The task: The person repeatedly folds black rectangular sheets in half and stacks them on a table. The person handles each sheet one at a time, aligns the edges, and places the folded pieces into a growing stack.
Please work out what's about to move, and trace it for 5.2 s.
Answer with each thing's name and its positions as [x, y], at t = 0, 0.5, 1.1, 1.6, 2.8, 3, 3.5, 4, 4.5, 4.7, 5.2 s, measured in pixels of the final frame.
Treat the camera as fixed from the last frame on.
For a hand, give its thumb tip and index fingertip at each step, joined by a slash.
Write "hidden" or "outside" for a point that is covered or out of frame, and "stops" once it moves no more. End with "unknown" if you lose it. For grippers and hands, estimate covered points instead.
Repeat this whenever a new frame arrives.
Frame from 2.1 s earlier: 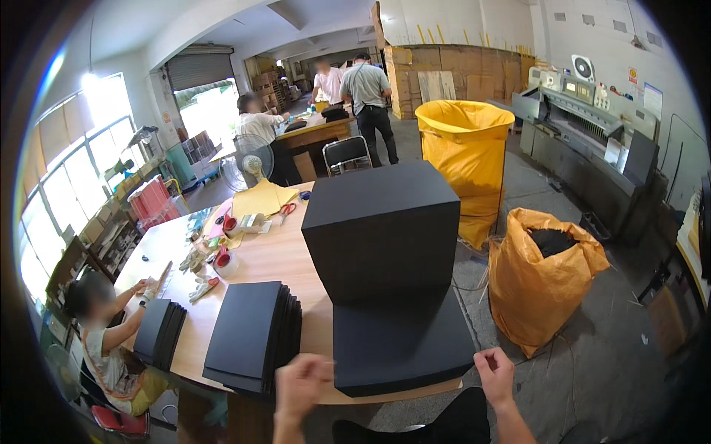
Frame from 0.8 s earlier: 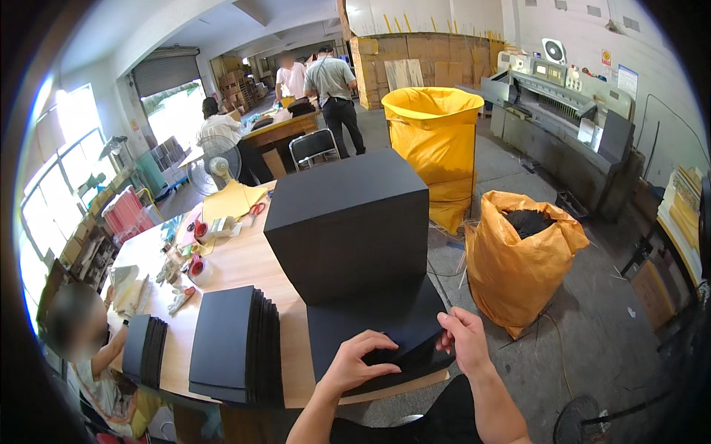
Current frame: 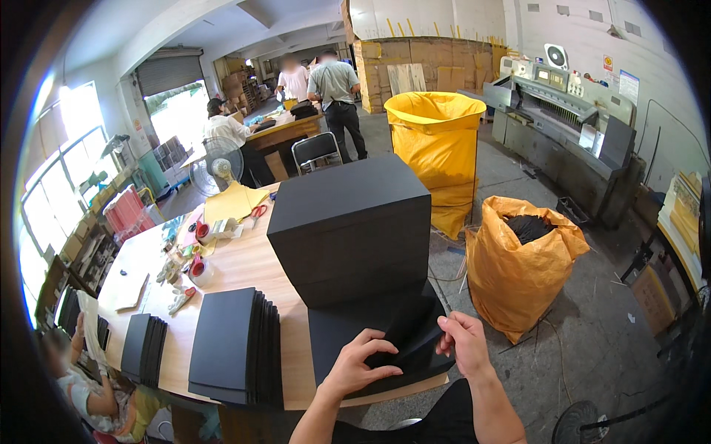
bunch of black sheets: [375, 322] [377, 322] [376, 324] [379, 324] [385, 358] [361, 374] [217, 347] stops
bunch of black sheets: hidden hidden hidden hidden hidden hidden [373, 343] [373, 343] [381, 334] [377, 333] [376, 328]
left hand: [400, 371]/[394, 351] [403, 369]/[403, 348] [401, 370]/[404, 351] [403, 372]/[407, 352] [359, 402]/[367, 396] [333, 416]/[337, 402] [221, 384]/[224, 378] [219, 388]/[236, 402] [406, 356]/[402, 353] [399, 355]/[397, 351] [406, 372]/[400, 349]
right hand: [441, 318]/[448, 339] [438, 319]/[446, 339] [439, 319]/[443, 338] [410, 388]/[414, 374] [416, 374]/[413, 360] [418, 378]/[415, 362] [411, 375]/[406, 354] [431, 368]/[437, 345] [457, 352]/[470, 355] [450, 346]/[468, 357] [438, 319]/[447, 338]

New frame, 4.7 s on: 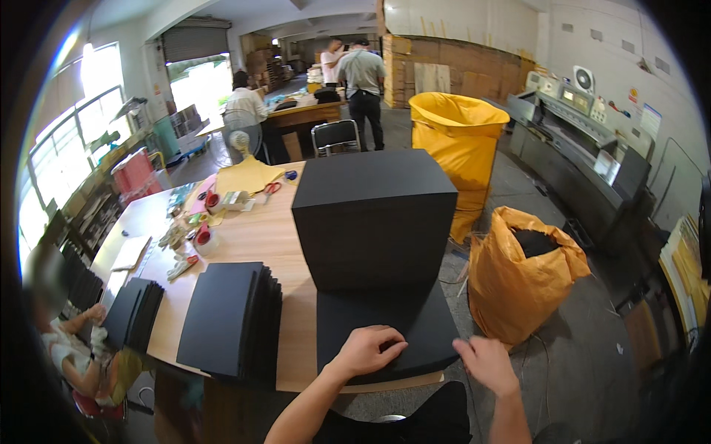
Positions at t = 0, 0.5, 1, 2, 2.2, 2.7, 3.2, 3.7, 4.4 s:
bunch of black sheets: [384, 322] [387, 316] [389, 316] [390, 313] [390, 312] [392, 313] [387, 325] [396, 337] [215, 308]
left hand: [404, 345]/[402, 342] [410, 364]/[407, 340] [406, 355]/[409, 331] [408, 360]/[413, 336] [407, 352]/[414, 331] [406, 360]/[414, 335] [341, 362]/[358, 348] [342, 399]/[338, 394] [216, 372]/[207, 351]
right hand: [455, 343]/[469, 357] [448, 315]/[454, 335] [443, 317]/[449, 336] [446, 316]/[450, 335] [444, 318]/[448, 337] [447, 339]/[453, 347] [400, 380]/[402, 358] [407, 378]/[405, 366] [411, 372]/[413, 352]

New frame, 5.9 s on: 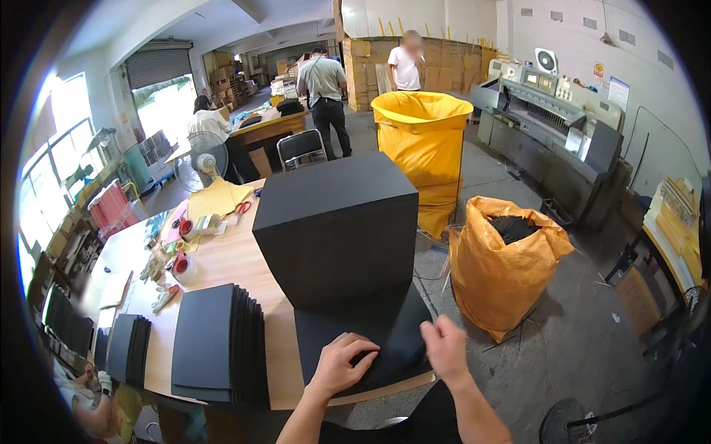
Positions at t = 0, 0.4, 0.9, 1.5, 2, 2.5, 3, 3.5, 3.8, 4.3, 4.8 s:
bunch of black sheets: [361, 327] [360, 324] [361, 324] [362, 323] [362, 322] [362, 323] [359, 336] [372, 358] [298, 369] [199, 339] [201, 340]
left hand: [376, 355]/[374, 350] [383, 375]/[377, 351] [379, 365]/[381, 345] [380, 365]/[385, 348] [383, 368]/[385, 346] [381, 372]/[384, 348] [304, 385]/[310, 371] [331, 403]/[333, 395] [274, 422]/[267, 404] [196, 380]/[201, 375] [280, 380]/[286, 387]
right hand: [421, 327]/[438, 340] [424, 316]/[431, 336] [420, 318]/[427, 338] [420, 318]/[426, 337] [418, 320]/[423, 338] [414, 357]/[422, 356] [382, 387]/[379, 368] [392, 383]/[389, 365] [394, 383]/[389, 362] [393, 382]/[389, 359] [440, 351]/[446, 351]

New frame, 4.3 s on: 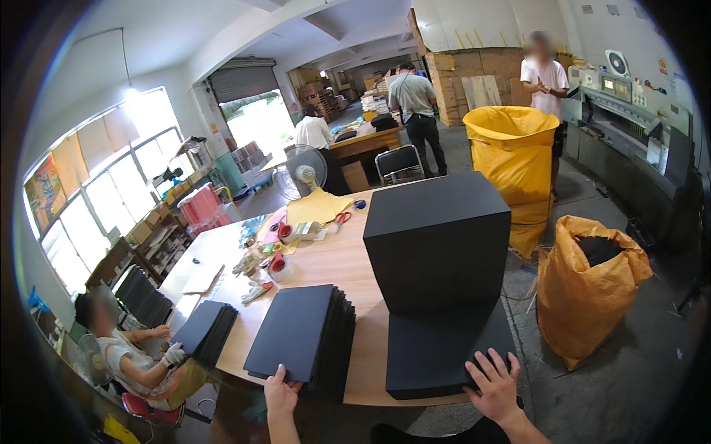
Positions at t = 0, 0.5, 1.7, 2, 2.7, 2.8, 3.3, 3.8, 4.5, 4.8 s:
bunch of black sheets: [447, 346] [447, 346] [451, 334] [450, 331] [452, 331] [452, 331] [452, 330] [453, 329] [454, 340] [460, 340]
left hand: [278, 364]/[283, 361] [364, 373]/[367, 381] [460, 377]/[463, 355] [461, 370]/[467, 347] [461, 376]/[467, 349] [461, 372]/[467, 347] [463, 379]/[467, 354] [465, 377]/[472, 355] [437, 388]/[460, 365] [390, 390]/[390, 380]
right hand: [467, 391]/[469, 368] [516, 366]/[522, 368] [502, 329]/[508, 349] [499, 332]/[505, 350] [506, 326]/[507, 352] [506, 326]/[507, 352] [504, 331]/[507, 350] [503, 332]/[506, 350] [458, 396]/[463, 376] [454, 396]/[461, 377]

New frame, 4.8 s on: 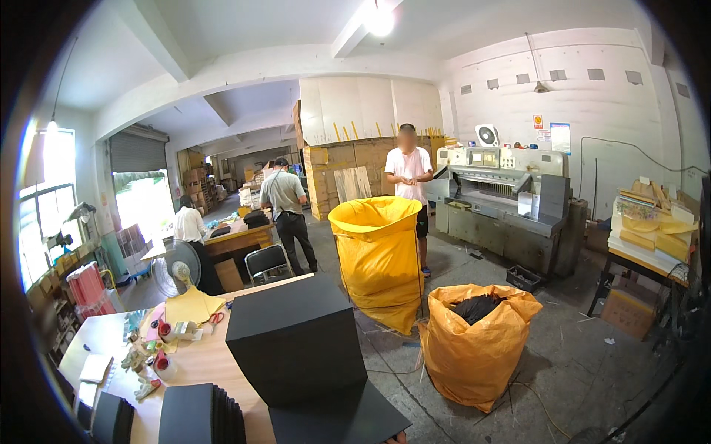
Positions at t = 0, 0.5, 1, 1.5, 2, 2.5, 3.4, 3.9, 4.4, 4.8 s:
bunch of black sheets: [339, 420] [341, 428] [174, 420] [187, 422] stops
left hand: outside outside outside outside [343, 442]/[342, 438] [347, 441]/[345, 433] [347, 440]/[346, 424] [350, 442]/[347, 425] outside/[351, 428] outside/[353, 432]
right hand: outside outside outside/[361, 443] outside/[363, 442] [404, 428]/[417, 433] [374, 408]/[387, 422] [374, 408]/[384, 422] stops

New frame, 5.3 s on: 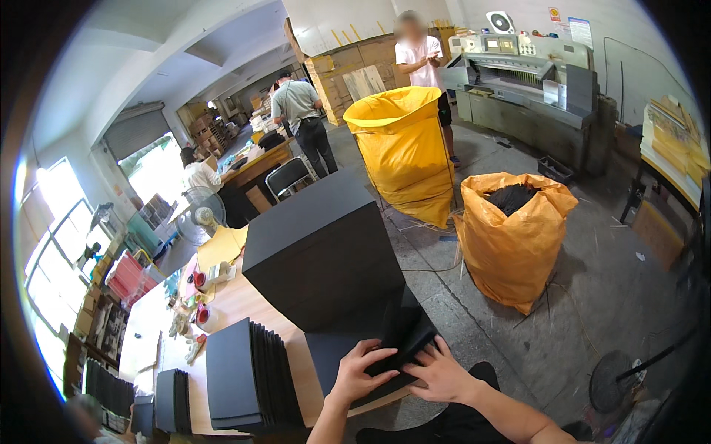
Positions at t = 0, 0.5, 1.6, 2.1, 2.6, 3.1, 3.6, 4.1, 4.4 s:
bunch of black sheets: [369, 335] [374, 347] [230, 375] stops
bunch of black sheets: hidden hidden [372, 348] [372, 348] [378, 341] [370, 338] stops
left hand: [399, 374]/[399, 350] [328, 404]/[333, 400] [234, 412]/[237, 408] [238, 420]/[254, 430] [401, 359]/[400, 354] [388, 358]/[386, 353] [400, 373]/[391, 353] [395, 365]/[385, 336] [393, 368]/[393, 353]
right hand: [412, 384]/[410, 366] [407, 386]/[405, 370] [417, 377]/[408, 358] [433, 369]/[427, 349] [454, 341]/[467, 346] [417, 325]/[434, 339] [415, 319]/[429, 335] [416, 319]/[432, 338] [417, 324]/[431, 340]

